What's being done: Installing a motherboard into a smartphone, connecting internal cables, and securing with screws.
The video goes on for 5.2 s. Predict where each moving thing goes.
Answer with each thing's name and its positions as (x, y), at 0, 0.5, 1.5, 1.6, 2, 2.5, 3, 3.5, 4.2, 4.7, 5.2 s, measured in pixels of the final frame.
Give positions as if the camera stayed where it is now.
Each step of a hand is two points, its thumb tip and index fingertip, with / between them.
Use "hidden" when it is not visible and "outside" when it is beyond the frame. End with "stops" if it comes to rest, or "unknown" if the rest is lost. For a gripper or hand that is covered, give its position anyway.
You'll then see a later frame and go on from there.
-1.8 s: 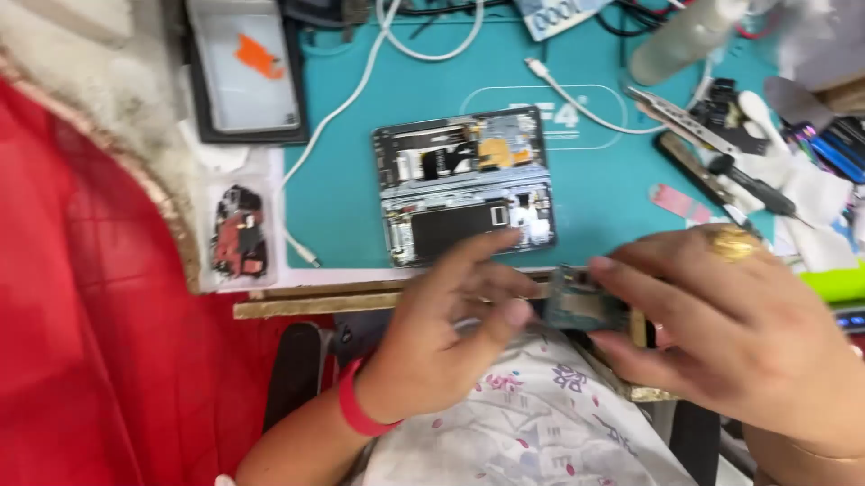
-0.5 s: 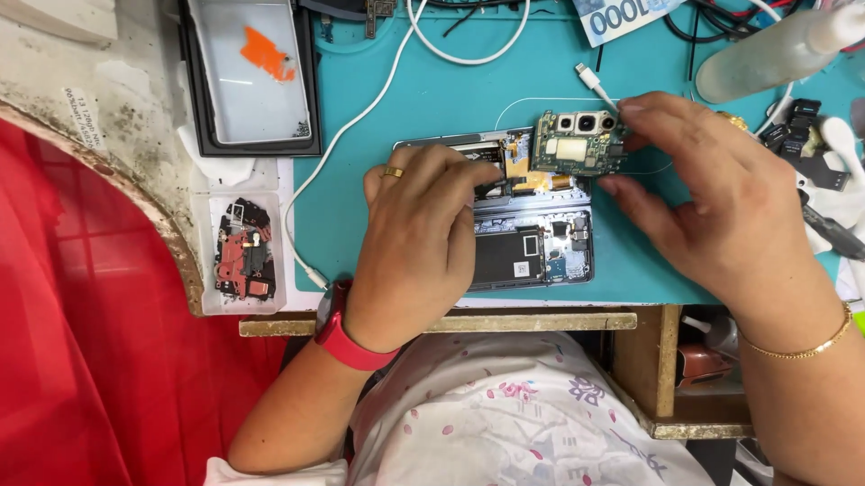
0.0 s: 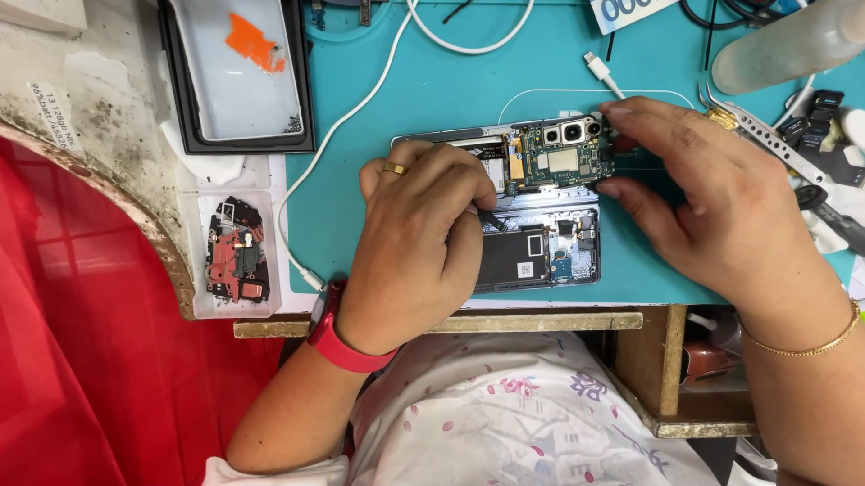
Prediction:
left hand: (452, 213)/(482, 218) (533, 218)/(496, 200) (497, 217)/(505, 195) (495, 219)/(502, 193) (551, 184)/(550, 116) (542, 177)/(555, 125) (542, 175)/(553, 129) (542, 175)/(553, 129) (541, 175)/(552, 127) (497, 161)/(538, 139) (522, 183)/(542, 172)
right hand: (606, 180)/(615, 118) (602, 172)/(610, 109) (592, 171)/(600, 120) (587, 173)/(599, 119) (585, 177)/(595, 127) (660, 156)/(626, 141) (652, 195)/(595, 171) (659, 195)/(591, 169) (661, 184)/(592, 159) (660, 189)/(588, 153) (639, 204)/(609, 209)

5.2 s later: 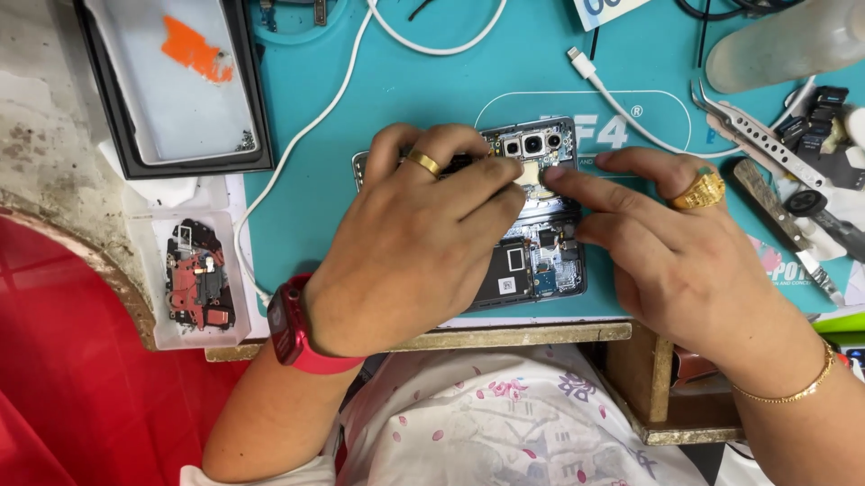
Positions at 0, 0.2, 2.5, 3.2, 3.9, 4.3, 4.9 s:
green motherboard with camera lenses: (530, 165) (531, 163) (488, 181) hidden hidden hidden hidden
black precision screwdriver: (834, 225) (834, 225) (557, 194) (213, 101) (229, 122) (236, 117) (105, 27)
white tray with orange patch: (174, 81) (174, 81) (174, 81) (171, 72) (212, 76) (214, 76) (190, 75)
left hand: (496, 209)/(518, 194) (499, 208)/(520, 199) (174, 231)/(160, 161) (181, 219)/(180, 160) (195, 232)/(204, 173) (196, 230)/(204, 173) (53, 169)/(46, 122)
right hand: (623, 228)/(592, 230) (623, 218)/(592, 226) (592, 186)/(569, 148) (240, 125)/(196, 68) (249, 143)/(223, 98) (238, 137)/(220, 108) (149, 46)/outside

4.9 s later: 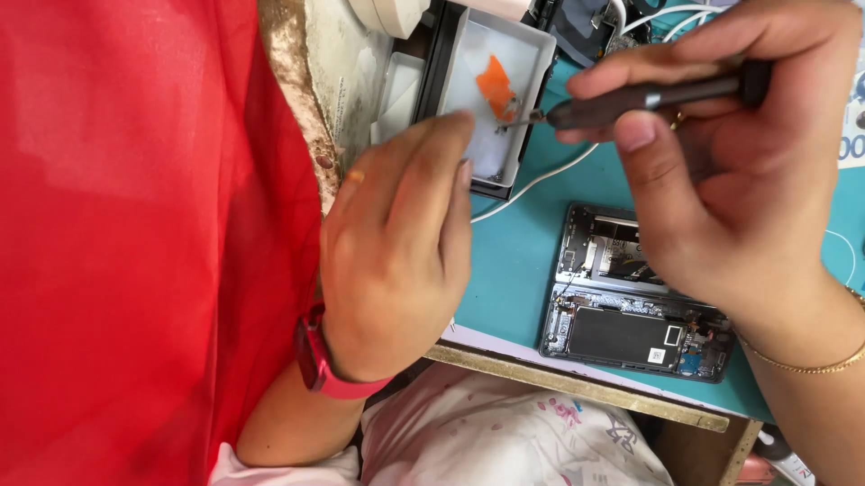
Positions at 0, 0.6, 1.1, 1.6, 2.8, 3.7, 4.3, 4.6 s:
black precision screwdriver: (646, 99) (639, 111) (623, 83) (646, 98) (603, 129) (634, 101) (595, 120) (589, 117)
left hand: (452, 163)/(464, 124) (477, 153)/(500, 98) (473, 122)/(510, 77) (440, 145)/(485, 101) (457, 158)/(488, 130) (434, 133)/(494, 87) (453, 127)/(496, 92) (465, 122)/(501, 92)
right hand: (627, 110)/(701, 60) (626, 122)/(683, 82) (607, 90)/(637, 55) (623, 112)/(694, 40) (585, 147)/(632, 89) (610, 109)/(669, 53) (579, 134)/(615, 83) (576, 133)/(608, 80)

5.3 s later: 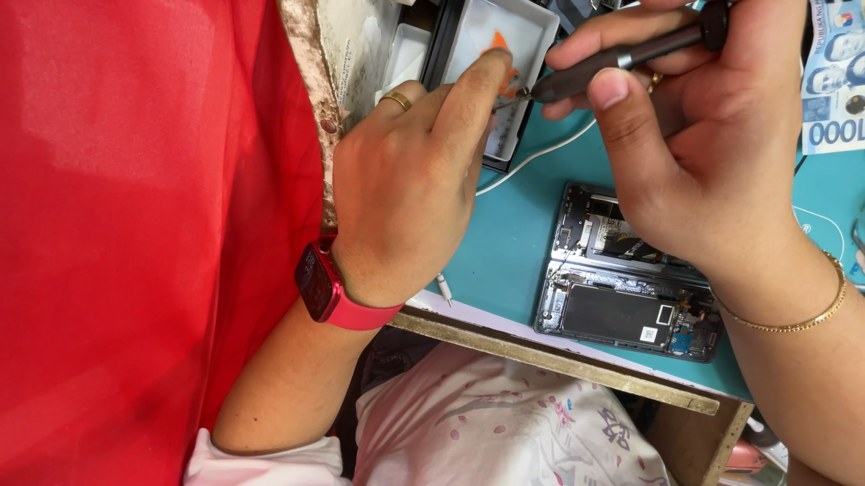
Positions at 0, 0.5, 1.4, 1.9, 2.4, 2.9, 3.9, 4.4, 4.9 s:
black precision screwdriver: (622, 58) (624, 57) (620, 63) (650, 58) (711, 78) outside outside outside outside
left hand: (457, 105)/(499, 56) (454, 100)/(500, 52) (452, 94)/(519, 43) (433, 106)/(501, 38) (504, 144)/(516, 91) (706, 255)/(824, 279) (713, 275)/(800, 274) (712, 274)/(803, 276) (699, 225)/(747, 184)
right hand: (599, 71)/outside (600, 73)/outside (596, 70)/outside (626, 68)/outside (707, 78)/(787, 13) outside outside outside outside

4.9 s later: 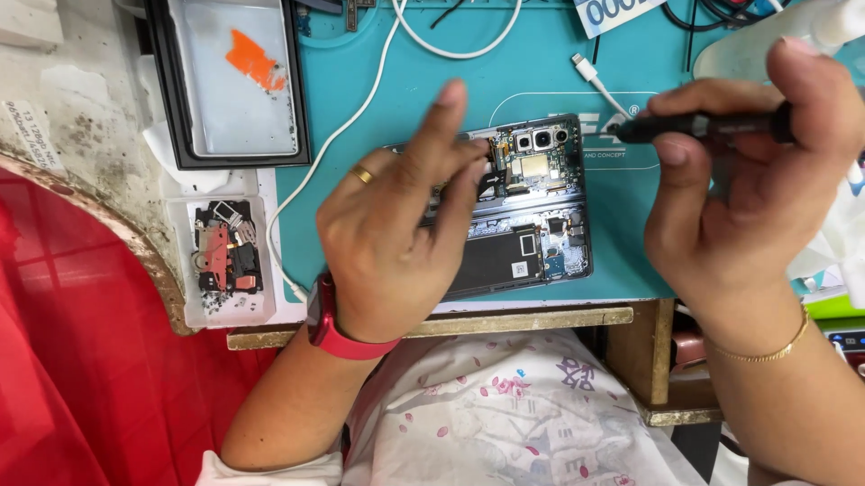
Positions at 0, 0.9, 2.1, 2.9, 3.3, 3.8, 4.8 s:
black precision screwdriver: (703, 126) (619, 93) (618, 99) (662, 184) (666, 188) (657, 187) (670, 170)
left hand: (477, 153)/(450, 101) (456, 144)/(430, 98) (498, 168)/(487, 121) (510, 184)/(520, 145) (511, 187)/(518, 147) (515, 183)/(528, 152) (464, 163)/(472, 138)
right hand: (680, 134)/(786, 55) (613, 98)/(629, 56) (603, 113)/(634, 63) (614, 192)/(713, 168) (620, 197)/(711, 162) (610, 193)/(707, 167) (633, 182)/(702, 131)

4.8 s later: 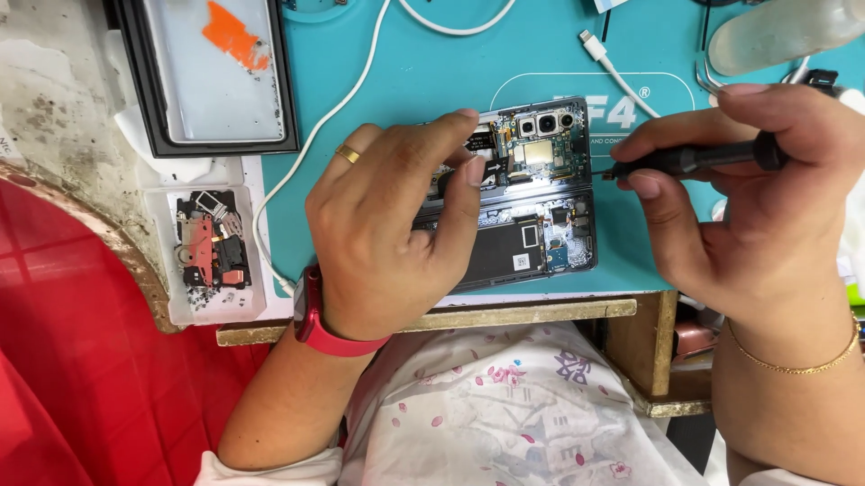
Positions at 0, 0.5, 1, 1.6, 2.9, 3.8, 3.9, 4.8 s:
black precision screwdriver: (688, 159) (647, 174) (653, 162) (658, 162) (664, 169) (645, 192) (646, 192) (651, 122)
left hand: (466, 152)/(474, 125) (456, 150)/(458, 124) (455, 144)/(460, 119) (455, 145)/(456, 126) (453, 144)/(459, 126) (513, 184)/(502, 183) (511, 180)/(502, 187) (452, 147)/(468, 119)
right hand: (646, 172)/(726, 117) (643, 182)/(636, 154) (659, 178)/(663, 130) (631, 169)/(698, 142) (613, 170)/(613, 155) (624, 202)/(702, 188) (625, 202)/(704, 189) (632, 129)/(695, 70)

